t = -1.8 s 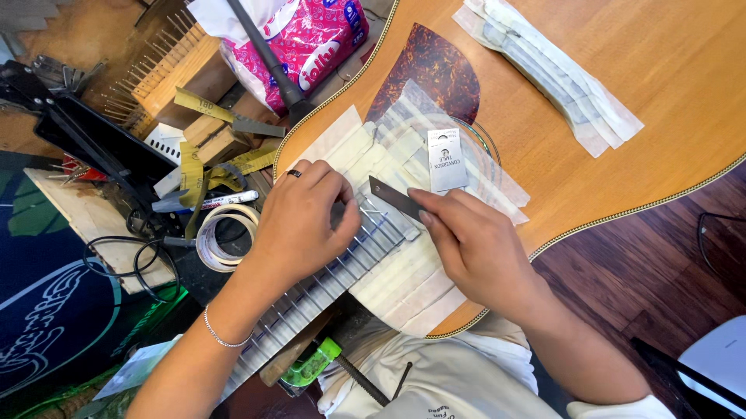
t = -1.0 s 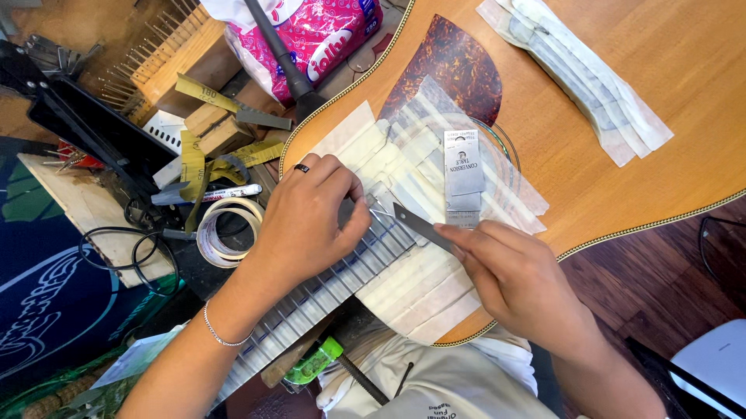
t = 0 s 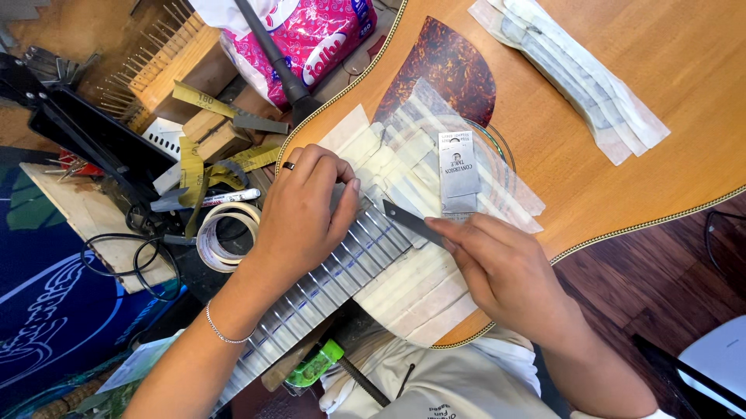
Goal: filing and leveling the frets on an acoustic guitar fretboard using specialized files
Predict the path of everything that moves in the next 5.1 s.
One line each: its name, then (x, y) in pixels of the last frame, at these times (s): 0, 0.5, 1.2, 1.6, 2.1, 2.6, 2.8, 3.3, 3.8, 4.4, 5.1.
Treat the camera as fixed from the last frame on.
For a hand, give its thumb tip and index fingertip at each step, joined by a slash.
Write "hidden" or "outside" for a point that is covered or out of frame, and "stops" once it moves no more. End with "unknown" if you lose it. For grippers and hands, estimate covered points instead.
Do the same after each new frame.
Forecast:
steel snap-off knife blade: (418, 227) (423, 229) (433, 241) (426, 231) (419, 236) (422, 234) (419, 237) stops
left hand: (354, 184)/(345, 183) (352, 185)/(344, 183) (325, 159)/(313, 158) (308, 151)/(300, 150) (328, 161)/(315, 163) (332, 168)/(338, 158) (333, 172)/(342, 159) (387, 211)/(390, 204) (388, 204)/(384, 200) (388, 206)/(382, 207) (388, 206)/(384, 206)
right hand: (451, 246)/(429, 221) (463, 246)/(434, 227) (457, 265)/(445, 235) (447, 256)/(435, 225) (436, 264)/(425, 233) (444, 258)/(432, 231) (440, 261)/(430, 235) (433, 265)/(422, 238) (437, 252)/(422, 231) (437, 261)/(421, 239) (437, 258)/(425, 238)

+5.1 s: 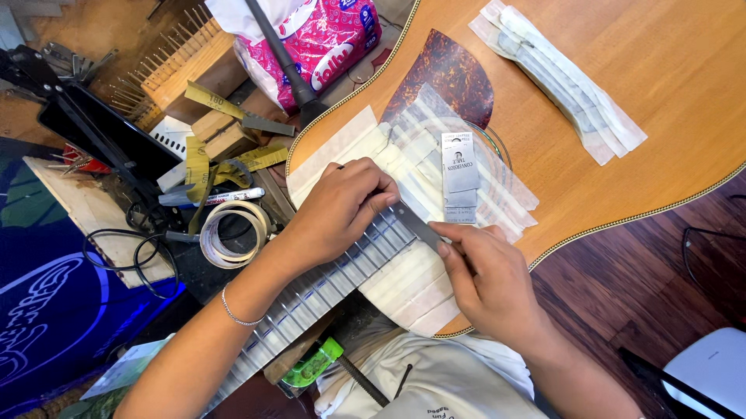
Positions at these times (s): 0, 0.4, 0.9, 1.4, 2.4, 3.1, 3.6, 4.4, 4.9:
steel snap-off knife blade: (422, 230) (429, 224) (438, 220) (427, 228) (454, 255) (435, 269) stops
left hand: (396, 197)/(392, 199) (392, 214)/(392, 211) (398, 213)/(387, 211) (385, 196)/(380, 193) (369, 174)/(352, 180) (364, 191)/(385, 167) (389, 211)/(408, 195) (403, 236)/(422, 226) (372, 189)/(385, 174)
right hand: (442, 247)/(430, 227) (452, 244)/(440, 223) (460, 237)/(449, 215) (448, 242)/(433, 223) (480, 267)/(459, 251) (449, 277)/(442, 257) (448, 243)/(427, 237) (457, 249)/(439, 239) (435, 281)/(433, 267)

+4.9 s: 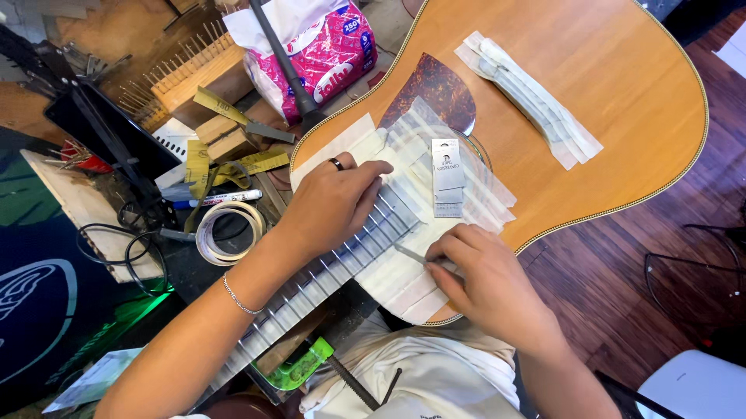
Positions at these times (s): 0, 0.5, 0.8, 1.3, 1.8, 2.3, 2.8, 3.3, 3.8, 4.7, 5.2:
steel snap-off knife blade: (425, 261) (374, 139) (367, 145) (377, 146) stops
left hand: (374, 185)/(386, 172) (354, 201)/(368, 187) (359, 200)/(364, 198) (354, 200)/(370, 196) (355, 198)/(368, 196) (365, 186)/(369, 188) (371, 191)/(370, 188) (355, 176)/(359, 173) (368, 190)/(363, 196) (373, 171)/(363, 174) (364, 199)/(370, 180)
right hand: (430, 269)/(428, 258) (384, 141)/(386, 136) (375, 147)/(376, 139) (457, 199)/(445, 191) (424, 219)/(413, 216) (424, 224)/(412, 217) (425, 228)/(412, 218) (421, 224)/(412, 218) (420, 223)/(410, 218) (417, 222)/(408, 217) (414, 227)/(409, 217)

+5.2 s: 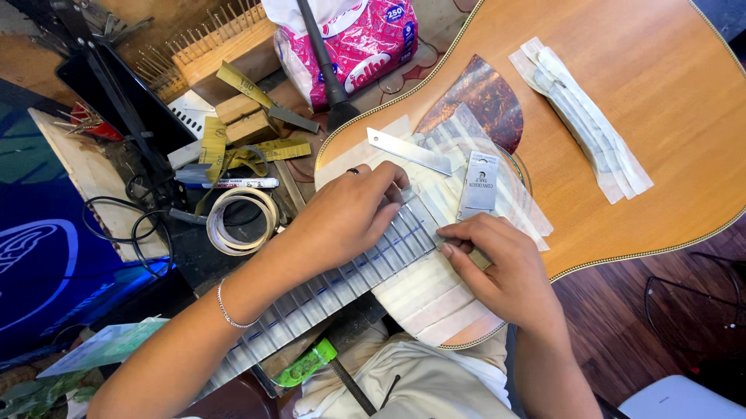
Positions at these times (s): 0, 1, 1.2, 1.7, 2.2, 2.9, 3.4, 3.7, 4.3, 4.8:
narrow strip of masking tape: (423, 216) (423, 216) (430, 224) (431, 224) (430, 246) (452, 242) (482, 229) (481, 228) (478, 231) (473, 232)
left hand: (392, 210)/(401, 189) (399, 211)/(399, 198) (407, 214)/(411, 215) (415, 212)/(413, 212) (429, 250)/(426, 250) (401, 209)/(407, 190) (443, 254)/(456, 245) (448, 247)/(446, 243) (430, 230)/(433, 222) (387, 203)/(379, 202)
right hand: (443, 247)/(438, 234) (442, 246)/(437, 233) (443, 245)/(438, 234) (442, 245)/(436, 234) (447, 245)/(435, 233) (451, 247)/(455, 246) (471, 231)/(467, 228) (467, 231)/(465, 228) (465, 230)/(461, 229) (460, 235)/(457, 231)

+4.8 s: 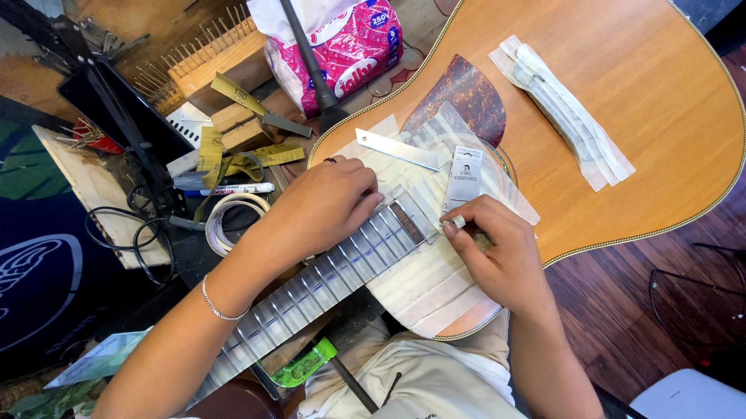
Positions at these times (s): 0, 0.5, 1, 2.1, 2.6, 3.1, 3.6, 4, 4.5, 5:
narrow strip of masking tape: (458, 222) (457, 222) (456, 222) (436, 249) (422, 252) (440, 244) (422, 240) (467, 251) (475, 257) (471, 259)
left hand: (374, 199)/(367, 198) (376, 206)/(382, 199) (374, 203)/(383, 201) (399, 208)/(396, 190) (390, 194)/(389, 180) (395, 207)/(400, 197) (403, 212)/(406, 204) (411, 256)/(422, 240) (430, 258)/(432, 256) (423, 259)/(421, 264)
right hand: (445, 226)/(442, 222) (445, 225)/(442, 221) (443, 227)/(440, 223) (429, 258)/(424, 238) (429, 257)/(420, 241) (435, 261)/(444, 247) (425, 254)/(428, 238) (441, 264)/(459, 255) (452, 269)/(466, 260) (453, 264)/(463, 258)

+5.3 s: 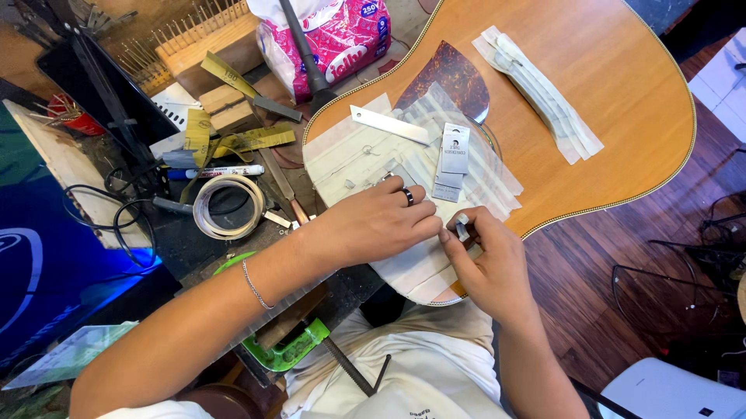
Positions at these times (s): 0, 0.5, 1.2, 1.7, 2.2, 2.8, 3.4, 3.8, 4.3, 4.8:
narrow strip of masking tape: (462, 227) (461, 229) (459, 231) (461, 232) (460, 233) (460, 234) (454, 235) (437, 224) stops
narrow strip of masking tape: hidden hidden hidden hidden hidden (409, 206) (388, 186) (382, 172) (382, 169) (374, 164)
left hand: (424, 222)/(421, 226) (427, 230)/(425, 237) (407, 229)/(417, 208) (415, 217)/(424, 212) (411, 208)/(413, 200) (401, 195)/(408, 190) (375, 166)/(390, 162) (367, 158)/(378, 148) (365, 162)/(377, 149) (357, 152)/(371, 140)
right hand: (443, 232)/(453, 226) (444, 235)/(451, 227) (442, 235)/(450, 231) (444, 237)/(450, 234) (442, 236)/(450, 234) (443, 235)/(450, 234) (437, 238)/(445, 236) (425, 225)/(436, 221) (411, 228)/(439, 229) (414, 227)/(439, 229)

